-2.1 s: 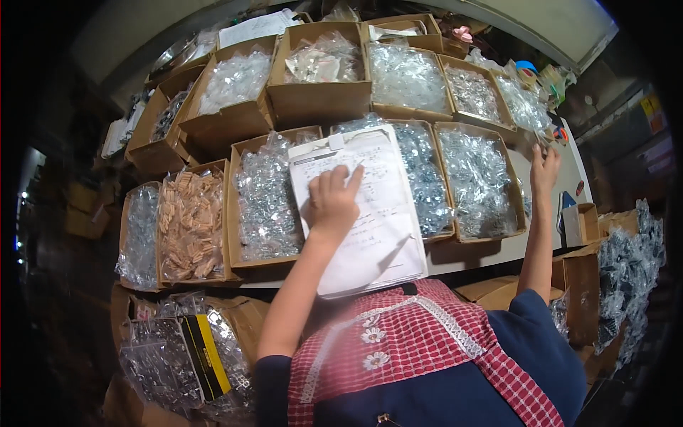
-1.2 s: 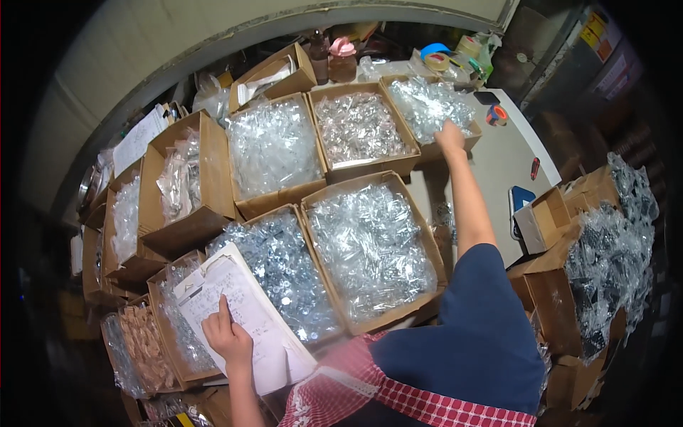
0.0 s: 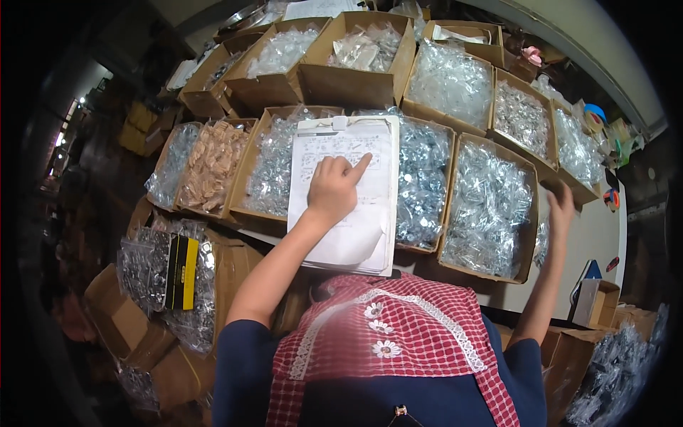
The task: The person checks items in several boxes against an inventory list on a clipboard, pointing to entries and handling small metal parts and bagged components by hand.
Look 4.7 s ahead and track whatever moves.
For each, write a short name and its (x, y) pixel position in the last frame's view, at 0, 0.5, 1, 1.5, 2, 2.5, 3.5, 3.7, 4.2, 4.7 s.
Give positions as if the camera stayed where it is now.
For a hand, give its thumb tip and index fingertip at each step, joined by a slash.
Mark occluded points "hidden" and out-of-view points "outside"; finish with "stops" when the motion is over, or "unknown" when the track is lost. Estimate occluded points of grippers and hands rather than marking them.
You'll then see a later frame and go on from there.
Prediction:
small shiny metal fitting: hidden hidden (526, 129) (535, 137) (529, 131) (586, 225) hidden hidden hidden hidden
small clear packet of screws: hidden hidden hidden hidden hidden hidden hidden hidden (280, 159) (391, 159)
left hand: (348, 178)/(372, 157) (352, 176)/(376, 156) (346, 181)/(370, 159) (345, 179)/(370, 157) (348, 179)/(373, 157) (352, 179)/(375, 156) (315, 209)/(321, 199) (284, 191)/(286, 179) (280, 155)/(278, 159) (393, 149)/(391, 158)
right hand: (550, 196)/(559, 182) (487, 137)/(487, 130) (518, 131)/(522, 134) (539, 129)/(538, 132) (540, 126)/(537, 121) (584, 219)/(590, 208) (346, 214)/(327, 180) (336, 203)/(330, 183) (332, 204)/(325, 184) (326, 210)/(324, 183)

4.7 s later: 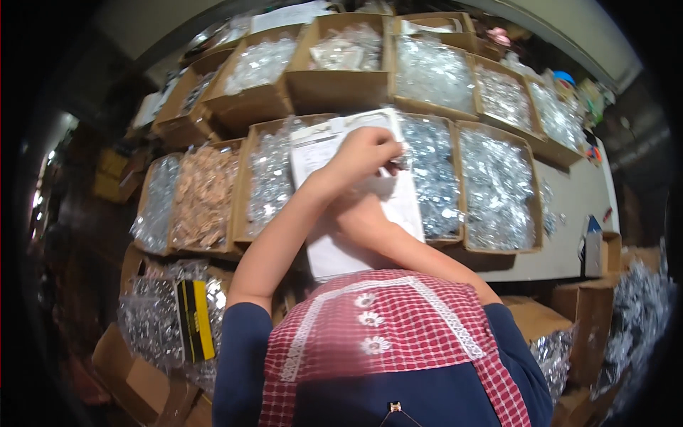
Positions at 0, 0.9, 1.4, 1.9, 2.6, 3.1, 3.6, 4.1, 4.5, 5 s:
small clear packet of bluish metal parts: hidden (157, 190) (176, 162) (166, 168) (168, 138) (166, 139) hidden hidden hidden hidden
small clear packet of whitish parts: hidden hidden hidden hidden hidden hidden hidden (261, 62) (239, 67) (243, 87)
left hand: (401, 148)/(399, 157) (169, 185)/(162, 182) (181, 165)/(165, 164) (167, 172)/(158, 169) (149, 145)/(153, 146) (162, 125)/(166, 121) (250, 84)/(247, 77) (260, 71)/(264, 68) (241, 63)/(238, 63) (252, 64)/(255, 70)
right hand: (336, 225)/(327, 197) (342, 219)/(335, 200) (341, 211)/(343, 201) (336, 217)/(339, 205) (346, 217)/(346, 199) (346, 211)/(347, 199) (342, 207)/(346, 202) (342, 216)/(342, 200) (343, 210)/(342, 197) (340, 207)/(344, 198)

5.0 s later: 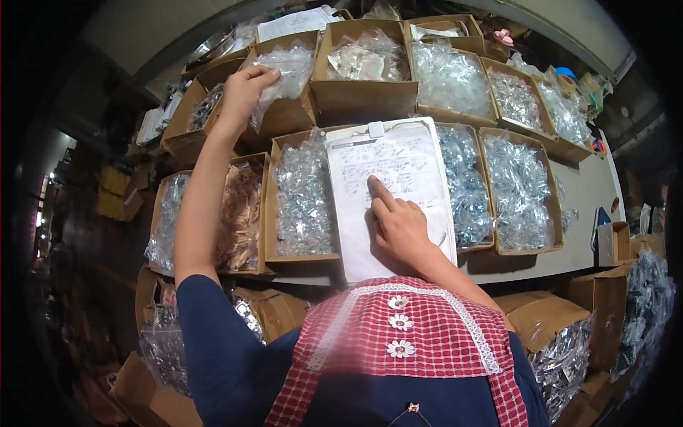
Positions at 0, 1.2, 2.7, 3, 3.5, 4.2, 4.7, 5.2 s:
small clear packet of whitish parts: (267, 96) (536, 193) hidden hidden hidden hidden hidden hidden
small bagged dark metal part: hidden hidden hidden hidden (207, 105) (185, 111) (244, 89) (232, 81)
left hand: (276, 71)/(279, 77) (553, 184)/(541, 195) (188, 111)/(191, 110) (203, 114)/(198, 113) (217, 106)/(211, 103) (187, 106)/(187, 105) (224, 86)/(246, 83) (223, 83)/(233, 78)
right hand: (378, 220)/(381, 210) (374, 205)/(373, 200) (396, 211)/(407, 203) (402, 210)/(412, 208) (399, 210)/(410, 202) (391, 209)/(402, 207) (398, 207)/(407, 206) (398, 207)/(409, 206)

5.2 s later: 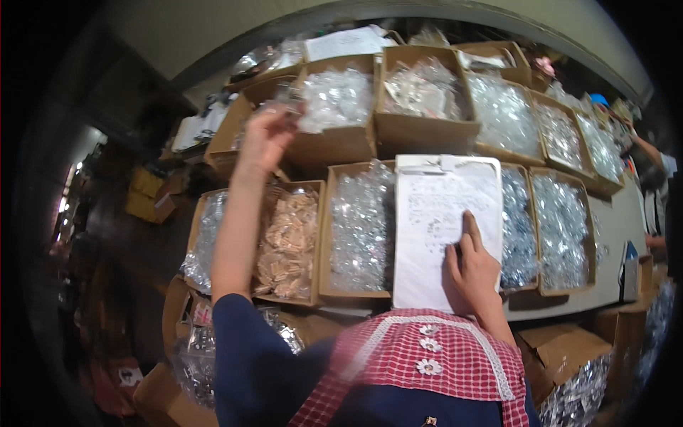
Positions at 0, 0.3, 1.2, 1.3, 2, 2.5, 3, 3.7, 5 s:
clipboard with handwritten list: (447, 235) (447, 235) (447, 235) (447, 235) (443, 235) (441, 234) (464, 235) (545, 248) (493, 241)
small bagged dark metal part: (286, 107) (239, 140) hidden hidden hidden hidden hidden hidden hidden
left hand: (277, 108)/(287, 103) (239, 129)/(245, 127) (372, 220)/(373, 204) (381, 234)/(380, 216) (407, 234)/(397, 217) (402, 251)/(388, 228) (420, 268)/(401, 238) (445, 276)/(444, 251) (396, 97)/(389, 92)
right hand: (453, 248)/(463, 247) (448, 248)/(458, 249) (463, 246)/(469, 241) (466, 247)/(471, 239) (468, 246)/(480, 228) (482, 223)/(504, 199) (510, 232)/(512, 220) (584, 250)/(585, 240) (536, 230)/(536, 224)

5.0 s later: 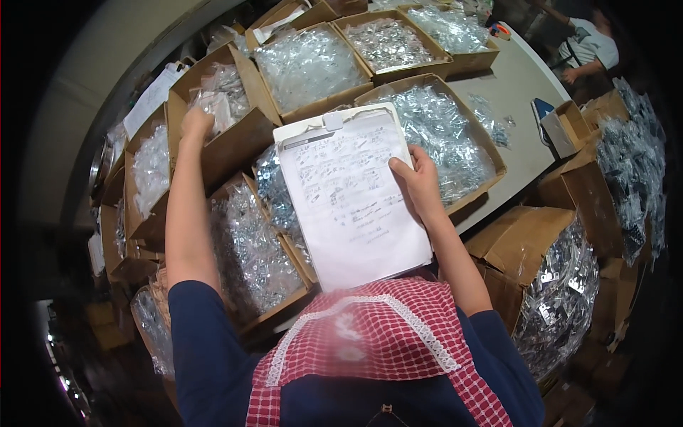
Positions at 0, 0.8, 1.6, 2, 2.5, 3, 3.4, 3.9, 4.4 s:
small zip bag with a long metal piece: hidden hidden (206, 102) (204, 98) (222, 109) (269, 140) (285, 158) (285, 166) (291, 199)
left hand: (206, 118)/(201, 117) (210, 123)/(203, 121) (206, 103)/(200, 94) (205, 101)/(195, 91) (218, 126)/(220, 114) (278, 152)/(278, 138) (293, 169)/(285, 150) (288, 195)/(282, 160) (292, 223)/(274, 189)

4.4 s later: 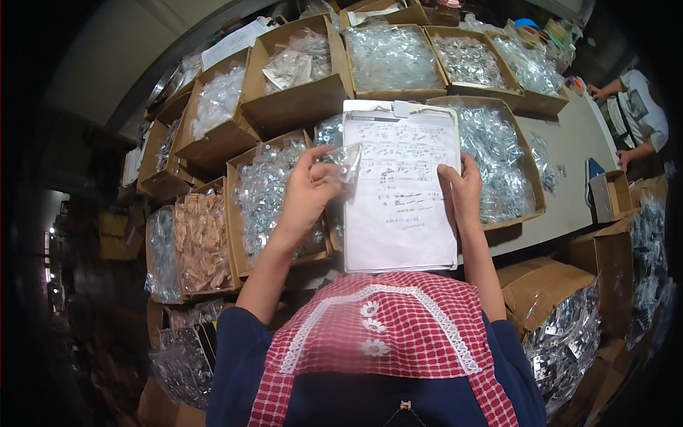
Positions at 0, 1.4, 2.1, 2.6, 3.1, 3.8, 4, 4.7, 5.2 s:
clipboard with handwritten list: (401, 186) (427, 180) (421, 176) (426, 180) (442, 165) (439, 157) (437, 157) (426, 175) (423, 182)
small zip bag with a long metal piece: (344, 167) (421, 156) (551, 201) stops
large clear bag of metal hinges: (179, 365) (179, 365) (179, 365) (179, 365) (179, 365) (174, 383) (175, 399) (185, 364) (162, 356)
left hand: (339, 186)/(332, 150) (423, 160)/(423, 150) (509, 188)/(520, 173) (268, 224)/(265, 209) (167, 393)/(161, 396) (172, 400)/(171, 405) (166, 418)/(168, 419) (168, 390)/(174, 381) (130, 377)/(124, 356)
right hand: (444, 167)/(448, 155) (471, 168)/(471, 153) (462, 169)/(468, 150) (471, 162)/(470, 148) (480, 152)/(480, 140) (476, 144)/(480, 134) (478, 143)/(479, 135) (471, 156)/(479, 143) (467, 160)/(466, 147)

